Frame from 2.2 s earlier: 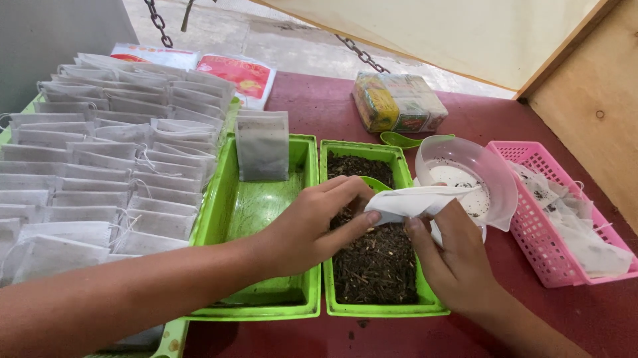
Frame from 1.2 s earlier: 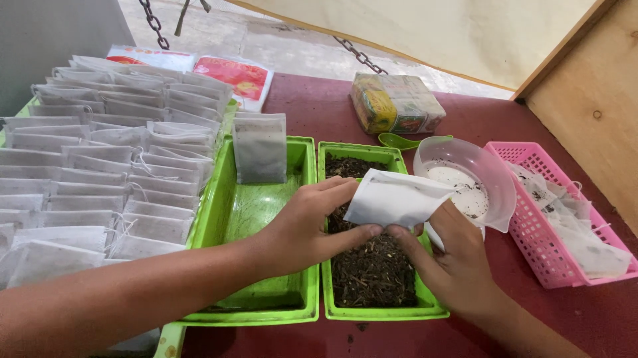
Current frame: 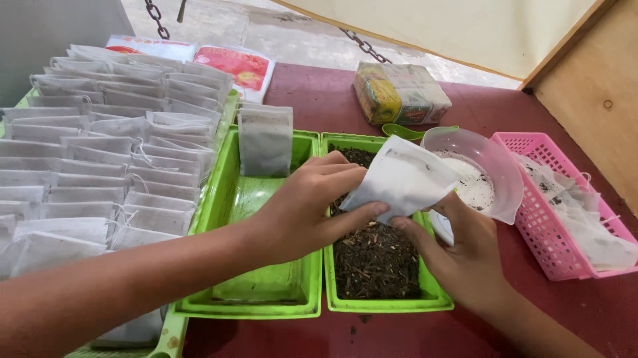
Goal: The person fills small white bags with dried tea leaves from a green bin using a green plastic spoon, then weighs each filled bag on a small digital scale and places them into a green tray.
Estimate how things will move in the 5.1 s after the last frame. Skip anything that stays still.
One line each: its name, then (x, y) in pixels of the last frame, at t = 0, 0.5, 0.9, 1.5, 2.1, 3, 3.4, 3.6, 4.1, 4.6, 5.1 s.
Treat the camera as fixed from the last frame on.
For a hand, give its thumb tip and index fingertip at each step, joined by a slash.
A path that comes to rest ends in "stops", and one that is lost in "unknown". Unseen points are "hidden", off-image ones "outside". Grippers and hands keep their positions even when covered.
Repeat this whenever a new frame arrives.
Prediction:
white drawstring tea bag: (401, 180) (365, 200) (277, 148) (259, 155) (261, 143) stops
white drawstring tea bag: hidden hidden hidden hidden hidden hidden hidden (590, 215) (574, 186) (511, 179) (338, 174)
left hand: (384, 207)/(355, 204) (350, 199)/(341, 191) (268, 140)/(264, 141) (241, 158)/(252, 126) (252, 152)/(245, 111) (411, 173)/(439, 147) (576, 216)/(564, 207) (601, 245)/(570, 234) (584, 197)/(560, 165) (495, 176)/(494, 168) (354, 174)/(340, 160)
right hand: (400, 221)/(416, 193) (389, 209)/(383, 194) (295, 151)/(302, 144) (283, 153)/(284, 137) (299, 145)/(300, 123) (586, 191)/(579, 184) (577, 228)/(591, 227) (592, 228)/(586, 231) (596, 185)/(603, 179) (530, 155)/(539, 158) (402, 180)/(405, 162)

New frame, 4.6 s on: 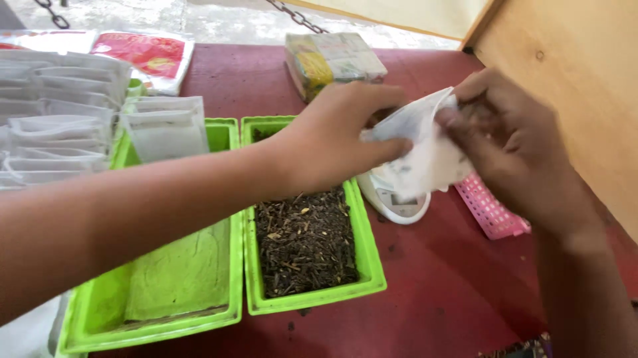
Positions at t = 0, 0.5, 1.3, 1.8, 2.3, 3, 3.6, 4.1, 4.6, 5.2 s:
white drawstring tea bag: (421, 147) (235, 165) (260, 198) (260, 199) (262, 193) (268, 186) (271, 189) (265, 200) (263, 198) (240, 169)
left hand: (402, 147)/(402, 137) (255, 163)/(233, 149) (264, 214)/(260, 185) (265, 235)/(266, 155) (271, 222)/(272, 156) (276, 218)/(266, 148) (266, 215)/(278, 153) (269, 226)/(273, 176) (271, 227)/(277, 152) (251, 191)/(247, 146)
right hand: (437, 120)/(446, 122) (292, 164)/(286, 145) (294, 190)/(304, 195) (291, 202)/(294, 194) (292, 203)/(278, 180) (301, 198)/(287, 176) (294, 193)/(279, 186) (298, 192)/(292, 180) (325, 148)/(317, 144) (335, 175)/(345, 152)

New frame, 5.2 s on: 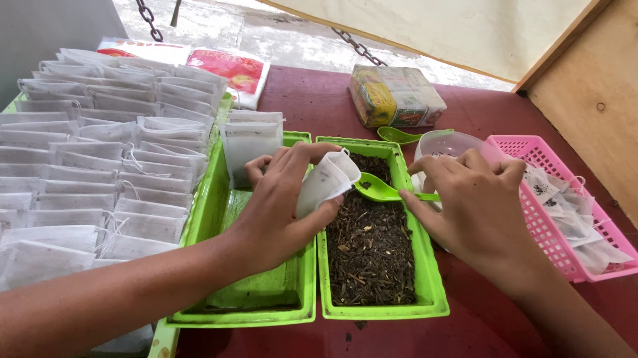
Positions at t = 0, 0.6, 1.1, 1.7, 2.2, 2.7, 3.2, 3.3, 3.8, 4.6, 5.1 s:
white drawstring tea bag: (327, 181) (323, 180) (321, 177) (324, 178) (326, 181) (330, 187) (332, 191) (331, 188) (327, 183) (331, 198) (330, 199)
green plastic spoon: (387, 192) (377, 157) (372, 174) (380, 203) (388, 199) (388, 198) (385, 183) (385, 181) (389, 183) (396, 178) (394, 176)
left hand: (335, 202)/(337, 161) (334, 201)/(333, 160) (331, 193)/(334, 160) (332, 195)/(338, 161) (334, 204)/(345, 159) (333, 214)/(349, 162) (335, 213)/(354, 170) (333, 208)/(350, 165) (331, 204)/(343, 166) (330, 221)/(344, 173) (339, 226)/(346, 175)
right hand: (401, 197)/(412, 176) (401, 165)/(403, 156) (399, 178)/(383, 163) (401, 198)/(382, 190) (404, 184)/(408, 185) (407, 181)/(412, 187) (394, 177)/(401, 175) (395, 176)/(402, 173) (407, 170)/(415, 175) (420, 165)/(429, 175) (415, 161)/(425, 172)

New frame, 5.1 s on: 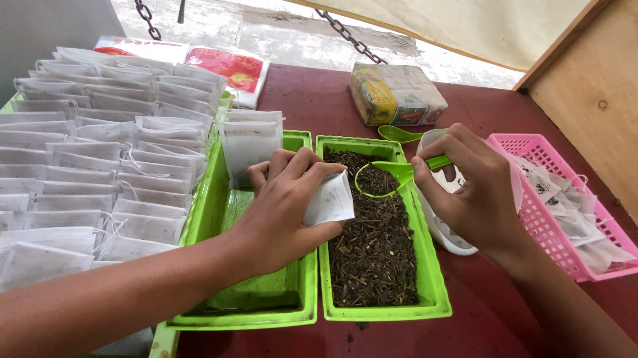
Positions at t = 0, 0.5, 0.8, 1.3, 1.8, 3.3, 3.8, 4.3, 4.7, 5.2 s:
white drawstring tea bag: (330, 199) (332, 206) (325, 195) (320, 191) (305, 170) (344, 166) (344, 161) (376, 173) (364, 166) (362, 179)
green plastic spoon: (395, 175) (380, 189) (366, 187) (365, 188) (390, 157) (390, 142) hidden hidden hidden hidden
left hand: (339, 226)/(346, 174) (344, 234)/(349, 185) (343, 219)/(346, 175) (349, 212)/(360, 168) (295, 164)/(345, 143) (346, 204)/(349, 173) (342, 205)/(334, 198) (349, 202)/(338, 200) (351, 210)/(345, 186) (353, 214)/(346, 208)
right hand: (415, 160)/(425, 171) (388, 185)/(391, 184) (384, 201)/(375, 177) (395, 205)/(400, 205) (413, 167)/(414, 165) (373, 197)/(375, 196) (381, 203)/(373, 184) (374, 202)/(373, 185) (371, 204)/(374, 193) (372, 203)/(367, 177)

